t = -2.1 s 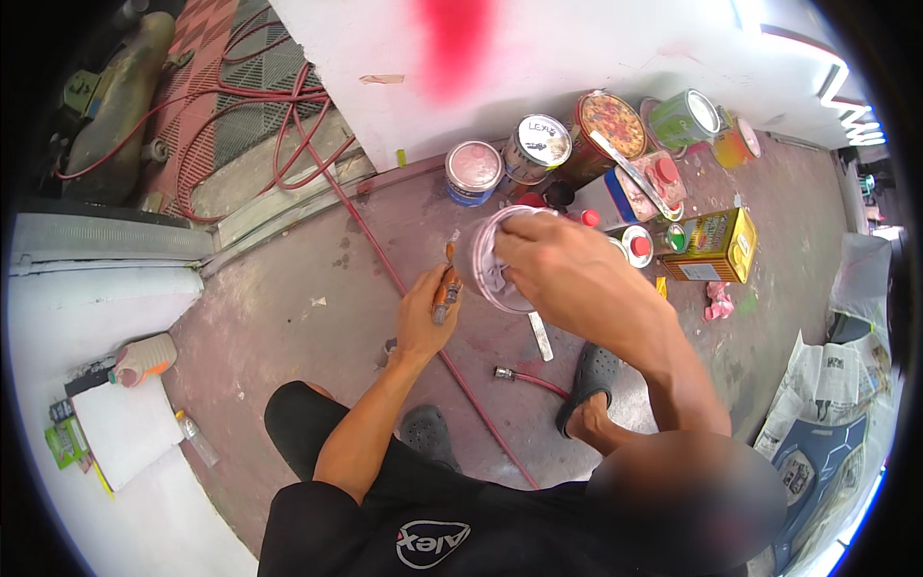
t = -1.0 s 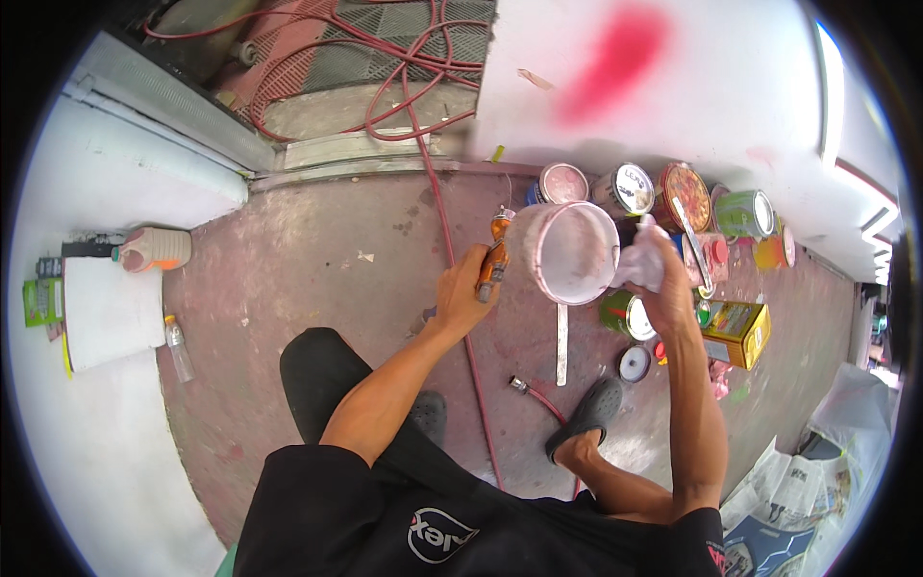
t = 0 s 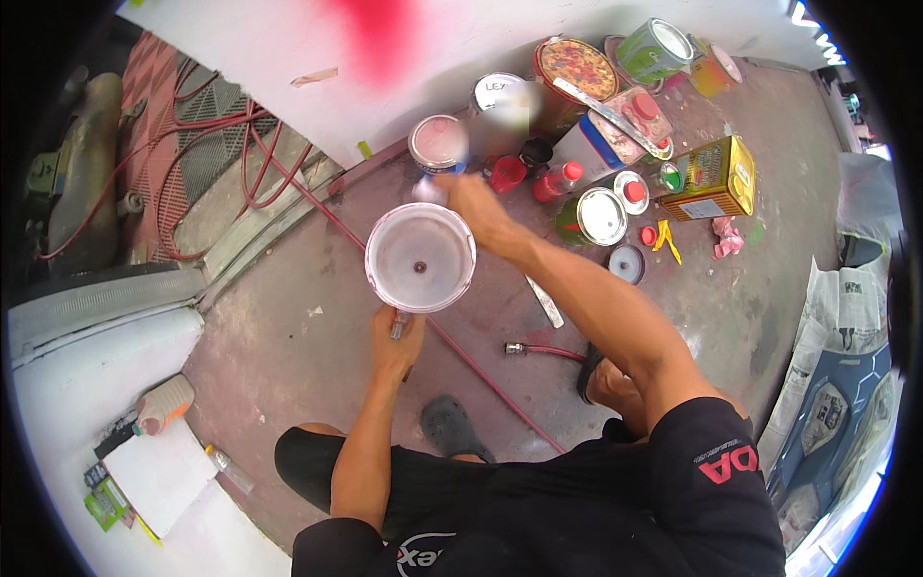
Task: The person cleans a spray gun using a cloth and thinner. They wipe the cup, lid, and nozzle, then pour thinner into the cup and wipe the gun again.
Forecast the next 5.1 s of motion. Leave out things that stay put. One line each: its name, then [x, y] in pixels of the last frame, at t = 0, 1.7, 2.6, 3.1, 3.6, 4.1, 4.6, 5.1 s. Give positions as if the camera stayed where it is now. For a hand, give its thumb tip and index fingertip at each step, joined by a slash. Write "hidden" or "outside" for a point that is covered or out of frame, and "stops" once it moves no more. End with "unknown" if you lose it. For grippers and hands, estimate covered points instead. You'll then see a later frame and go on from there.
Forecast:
orange spray gun with translucent cup: [415, 268] [322, 265] [506, 376] [595, 371] [547, 336] [524, 299] [525, 295] [506, 266]
white stained cloth: [428, 189] [381, 243] hidden hidden [623, 346] [626, 327] [601, 331] [602, 297]
silver spray gun air cap: hidden hidden hidden hidden [619, 313] [620, 294] [592, 297] [606, 259]
left hand: [418, 309]/[415, 305] [368, 282]/[379, 281] [484, 383]/[492, 358] [571, 377]/[577, 353] [573, 333]/[568, 324] [558, 322]/[547, 317] [556, 321]/[552, 317] [543, 298]/[542, 298]
right hand: [427, 206]/[429, 194] [393, 228]/[392, 219] [544, 365]/[541, 348] [593, 333]/[596, 323] [617, 307]/[590, 313] [625, 295]/[598, 282] [586, 291]/[568, 294] [598, 269]/[585, 248]

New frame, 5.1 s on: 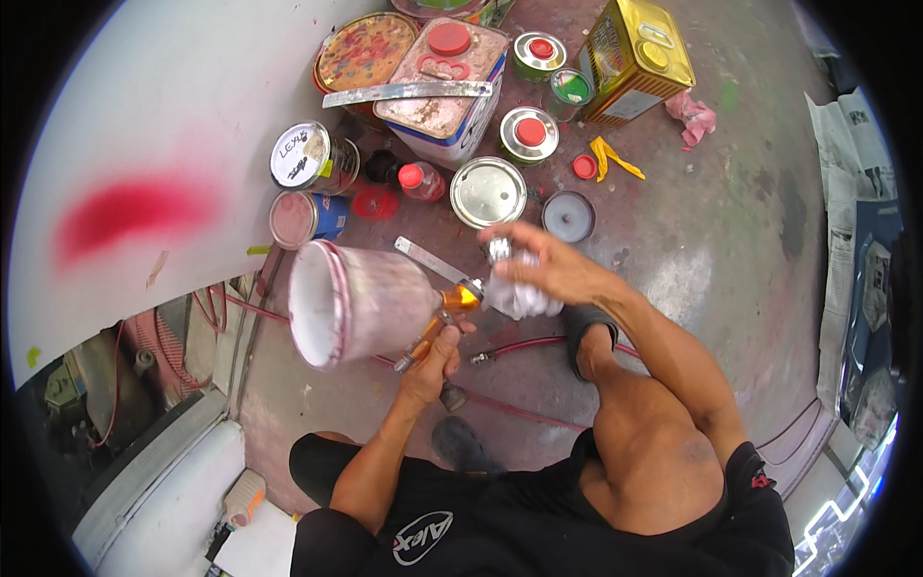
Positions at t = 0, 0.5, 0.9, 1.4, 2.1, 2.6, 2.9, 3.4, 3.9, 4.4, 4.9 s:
orange spray gun with translucent cup: [399, 310] [396, 294] [412, 318] [367, 298] [369, 281] [376, 316] [369, 308] [394, 302] [382, 303] [358, 329] [329, 288]
white stained cloth: [519, 293] [472, 289] [497, 314] [416, 264] [419, 256] [472, 307] [467, 325] [438, 260] [469, 320] [479, 299] [540, 232]
silver spray gun air cap: [500, 251] [477, 210] stops
left hand: [448, 326]/[461, 316] [449, 317]/[462, 310] [461, 333]/[468, 319] [422, 321]/[446, 318] [415, 307]/[439, 306] [426, 339]/[447, 329] [416, 331]/[440, 325] [446, 331]/[451, 325] [440, 331]/[449, 326] [409, 326]/[424, 315] [372, 288]/[389, 291]
right hand: [496, 266]/[480, 242] [466, 267]/[460, 256] [462, 271]/[485, 308] [434, 272]/[427, 280] [438, 247]/[425, 252] [434, 262]/[443, 301] [422, 272]/[426, 316] [428, 274]/[447, 297] [430, 280]/[439, 302] [468, 257]/[468, 262] [533, 229]/[534, 219]

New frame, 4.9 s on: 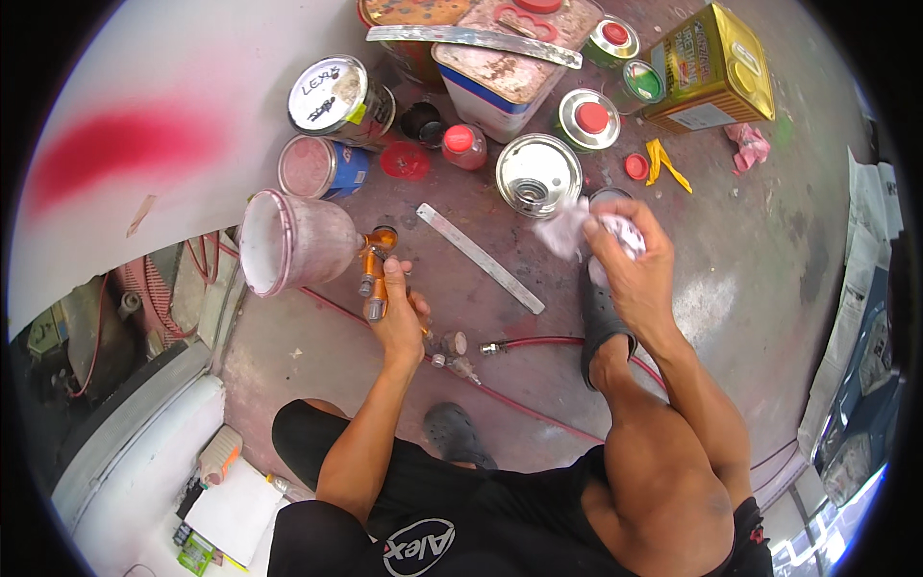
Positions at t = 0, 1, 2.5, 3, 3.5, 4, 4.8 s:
orange spray gun with translucent cup: [337, 252] [350, 253] [357, 253] [366, 273] [452, 309] [330, 301] [366, 263]
white stained cloth: [594, 234] [535, 166] [587, 187] [589, 212] [593, 277] [534, 299] [539, 302]
silver spray gun air cap: [529, 193] [529, 193] [529, 193] [560, 189] [587, 246] [499, 246] [484, 307]
left hand: [388, 260]/[405, 264] [408, 273]/[413, 271] [414, 279]/[423, 279] [427, 294]/[443, 280] [445, 291]/[438, 279] [407, 327]/[436, 303] [426, 335]/[464, 326]
right hand: [588, 229]/[589, 217] [541, 210]/[517, 172] [564, 175]/[568, 145] [564, 178]/[575, 170] [612, 215]/[578, 218] [517, 248]/[494, 213] [500, 314]/[489, 281]

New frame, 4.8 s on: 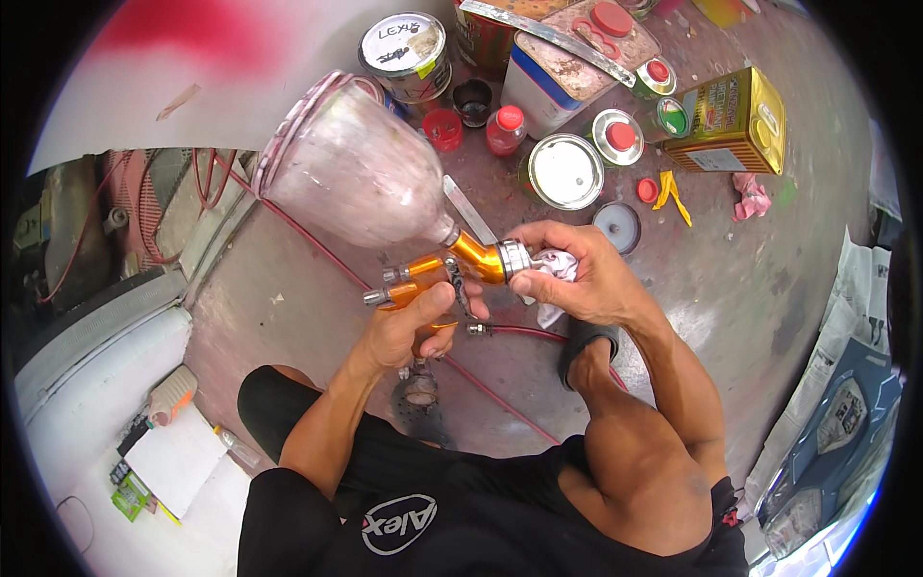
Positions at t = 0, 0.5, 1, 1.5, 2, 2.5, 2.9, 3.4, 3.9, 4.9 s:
orange spray gun with translucent cup: [395, 205] [423, 229] [422, 231] [423, 232] [403, 232] [464, 274] [409, 266] [360, 319] [430, 393] [491, 393]
white stained cloth: [552, 274] [560, 308] [558, 296] [561, 296] [560, 260] [598, 286] [558, 319] [552, 347] [562, 355] [527, 297]
silver spray gun air cap: [513, 258] [522, 277] [520, 276] [528, 276] [512, 259] [521, 270] [529, 279] [525, 305] [513, 303] [519, 300]
left hand: [440, 285]/[473, 287] [463, 302]/[481, 301] [463, 301]/[482, 298] [472, 304]/[493, 296] [458, 292]/[477, 287] [500, 338]/[502, 324] [480, 312]/[485, 301] [475, 340]/[486, 316] [485, 337]/[480, 311] [484, 333]/[488, 308]
right hand: [517, 276]/[507, 249] [517, 255]/[522, 274] [517, 267]/[519, 273] [518, 274]/[513, 270] [547, 266]/[549, 222] [521, 318]/[531, 292] [536, 303]/[527, 277] [547, 295]/[541, 310] [528, 275]/[521, 321] [535, 245]/[512, 284]

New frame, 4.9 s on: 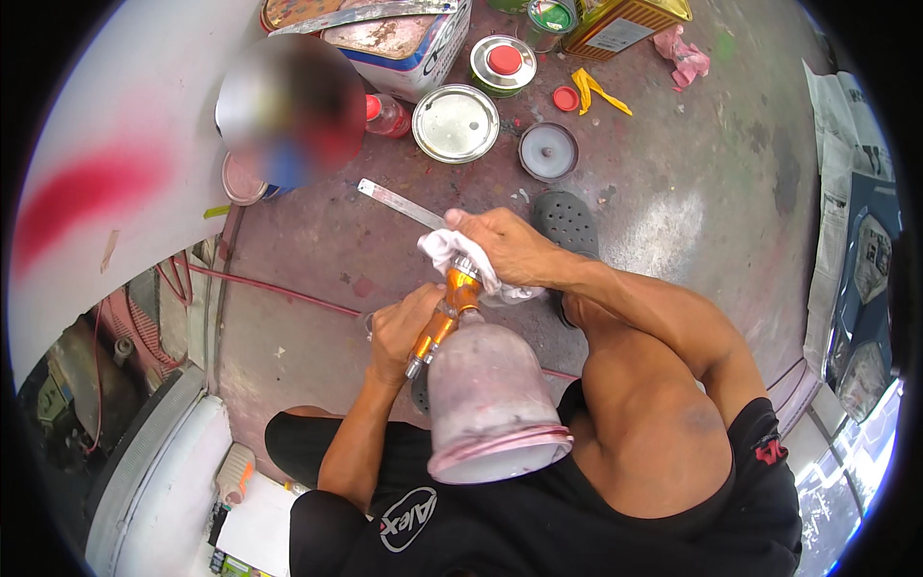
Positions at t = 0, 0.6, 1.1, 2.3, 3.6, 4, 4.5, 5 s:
orange spray gun with translucent cup: [476, 368] [365, 408] [352, 412] [483, 275] [542, 232] [551, 224] [546, 232] [546, 242]
white stained cloth: [473, 263] [442, 293] [427, 286] [657, 54] [767, 300] hidden hidden hidden
silver spray gun air cap: [466, 268] [438, 272] [440, 276] hidden hidden hidden hidden hidden
yellow rectangular thinner can: [629, 22] [629, 22] [629, 22] [629, 22] [707, 219] [720, 194] [729, 188] [733, 200]
left hand: [449, 312]/[440, 288] [443, 329]/[431, 309] [440, 339]/[433, 313] [471, 303]/[454, 266] [501, 271]/[481, 245] [509, 264]/[488, 241] [511, 267]/[496, 239] [507, 274]/[495, 240]
right hand: [455, 210]/[457, 255] [432, 228]/[396, 265] [443, 220]/[405, 251] [629, 24]/[692, 37] [708, 301]/[777, 224] [727, 275]/[788, 230] [746, 277]/[795, 252] [746, 291]/[802, 259]

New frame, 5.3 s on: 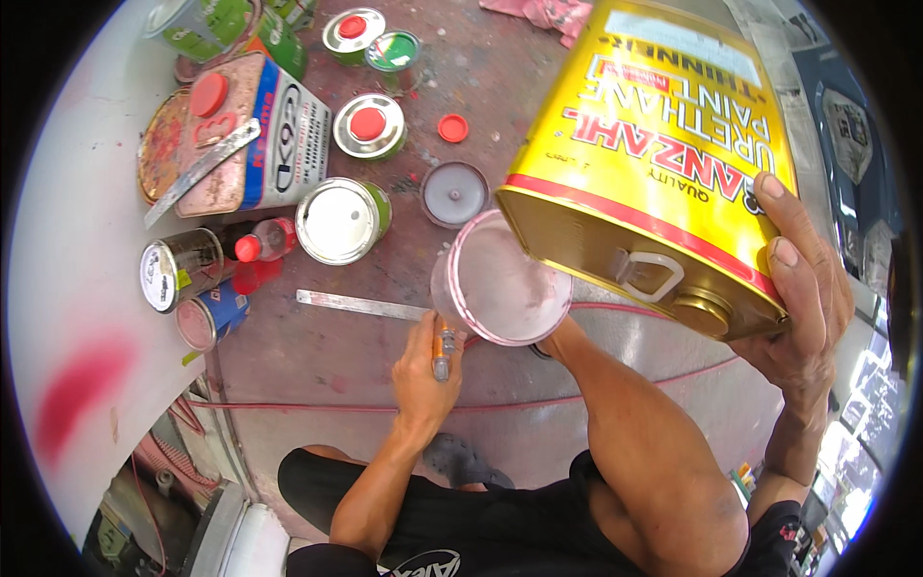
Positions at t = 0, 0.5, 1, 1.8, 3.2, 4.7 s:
orange spray gun with translucent cup: [487, 288] [469, 272] [445, 341] [395, 388] [376, 349] [362, 354]
white stained cloth: hidden [708, 151] outside hidden [419, 328] [430, 331]
silver spray gun air cap: hidden hidden hidden hidden [346, 342] [322, 343]
yellow rectangular thinner can: [652, 170] [599, 62] outside outside stops
round gray cup lid: [454, 193] [454, 193] [454, 193] [454, 193] [441, 282] [434, 282]
left hand: [460, 335]/[434, 310] [449, 330]/[430, 304] [435, 377]/[413, 343] [425, 379]/[402, 352] [384, 386]/[351, 368] [367, 387]/[336, 369]
right hand: [710, 270]/[771, 231] [633, 158]/[689, 60] outside [473, 192]/[454, 140] [434, 385]/[348, 262] [405, 364]/[371, 242]

